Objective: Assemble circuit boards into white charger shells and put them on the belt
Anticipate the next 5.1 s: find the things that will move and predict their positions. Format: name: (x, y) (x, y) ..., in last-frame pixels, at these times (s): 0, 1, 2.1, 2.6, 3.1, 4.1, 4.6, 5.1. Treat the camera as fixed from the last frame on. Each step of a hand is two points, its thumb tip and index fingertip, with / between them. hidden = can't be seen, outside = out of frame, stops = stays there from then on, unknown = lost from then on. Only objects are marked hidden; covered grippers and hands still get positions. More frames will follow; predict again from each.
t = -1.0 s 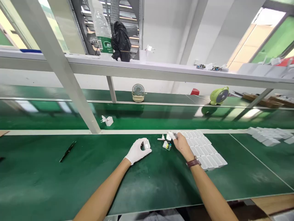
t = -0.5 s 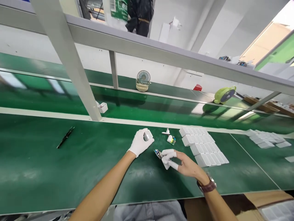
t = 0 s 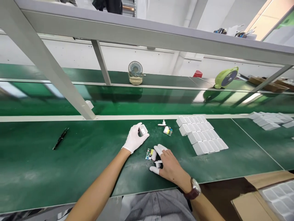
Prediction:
white charger shell: (143, 130) (142, 130) (146, 135) (147, 137) (148, 140) stops
circuit board with white plug: (151, 155) (158, 134) (157, 132) (153, 137) (152, 138) stops
left hand: (147, 134)/(142, 123) (146, 136)/(140, 121) (148, 140)/(149, 127) unknown
right hand: (154, 165)/(155, 147) (164, 139)/(160, 130) (163, 139)/(163, 128) (160, 144)/(157, 133) (158, 144)/(155, 134) (158, 145)/(155, 134) (158, 145)/(155, 134) (156, 145)/(153, 135)

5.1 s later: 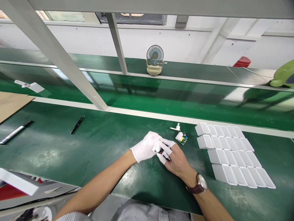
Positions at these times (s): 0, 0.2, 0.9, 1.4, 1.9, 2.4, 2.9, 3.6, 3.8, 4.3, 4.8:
white charger shell: (156, 146) (158, 148) (155, 147) (147, 152) (144, 160) (139, 159) (147, 153) (163, 148) (164, 152) (158, 153) (163, 149)
circuit board with white plug: (158, 147) (160, 145) (156, 140) (153, 139) hidden hidden hidden hidden hidden hidden hidden
left hand: (161, 148)/(160, 149) (163, 149)/(164, 140) (156, 141)/(158, 136) (156, 140)/(157, 136) (162, 151)/(160, 134) (150, 137)/(151, 127) (155, 143)/(153, 126) (155, 141)/(150, 124) (161, 151)/(157, 131) (162, 153)/(158, 136) (158, 144)/(157, 134)
right hand: (162, 153)/(160, 143) (163, 155)/(164, 142) (161, 149)/(155, 142) (160, 147)/(157, 140) (165, 142)/(161, 137) (164, 147)/(162, 139) (159, 148)/(155, 143) (159, 145)/(157, 136) (163, 141)/(158, 137) (161, 141)/(154, 142) (160, 145)/(158, 136)

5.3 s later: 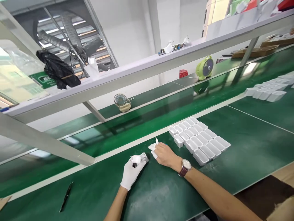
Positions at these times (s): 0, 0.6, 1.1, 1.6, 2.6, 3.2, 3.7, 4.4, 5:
white charger shell: (142, 158) (126, 130) (51, 167) stops
circuit board with white plug: hidden hidden (157, 149) (155, 148) (159, 150) (160, 154) (153, 152) (148, 162) (148, 163)
white charger shell: (179, 141) (179, 141) (179, 141) (179, 137) (140, 147) (143, 160) (146, 163) (145, 165) (146, 166)
left hand: (144, 160)/(142, 157) (131, 135)/(128, 134) (172, 135)/(173, 130) (175, 137)/(178, 133) (140, 148)/(140, 148) (147, 168)/(141, 152) (149, 168)/(145, 156) stops
right hand: (155, 152)/(148, 148) (164, 153)/(158, 143) (159, 147)/(158, 144) (156, 154)/(155, 152) (160, 155)/(157, 145) (165, 156)/(159, 148) (158, 156)/(154, 145) (155, 165)/(147, 157) (155, 166)/(146, 156)

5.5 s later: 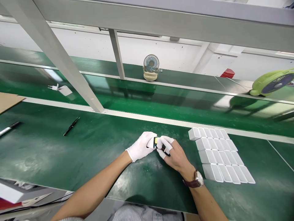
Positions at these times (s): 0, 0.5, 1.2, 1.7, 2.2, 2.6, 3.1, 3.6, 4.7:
left hand: (155, 147)/(157, 136) (155, 148)/(158, 137) (154, 141)/(156, 138) (151, 136)/(152, 130) (146, 132)/(148, 125) (150, 133)/(151, 129) (158, 149)/(154, 130) (157, 149)/(156, 134) (157, 150)/(155, 133)
right hand: (162, 149)/(162, 138) (159, 150)/(160, 138) (159, 148)/(155, 141) (158, 149)/(154, 142) (157, 145)/(152, 140) (156, 145)/(156, 136) (160, 139)/(157, 133) (158, 140)/(154, 139) (158, 140)/(153, 140)

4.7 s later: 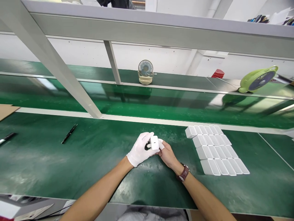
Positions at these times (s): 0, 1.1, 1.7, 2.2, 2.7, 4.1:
white charger shell: (154, 143) (164, 153) (163, 138) (154, 133) (136, 104) (124, 110)
left hand: (157, 150)/(154, 134) (160, 157)/(154, 155) (155, 142)/(152, 131) (154, 135)/(149, 131) (138, 109)/(135, 108) (163, 186)/(163, 191)
right hand: (156, 141)/(152, 141) (160, 141)/(155, 151) (160, 140)/(161, 129) (163, 135)/(161, 130) (160, 141)/(158, 137) (160, 145)/(158, 141)

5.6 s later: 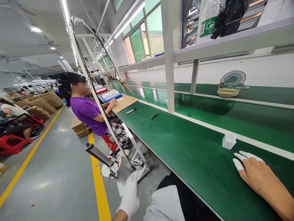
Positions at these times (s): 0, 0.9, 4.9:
white charger shell: (229, 141) (225, 133) (226, 131)
right hand: (238, 164)/(237, 162) (233, 154)/(229, 149) unknown

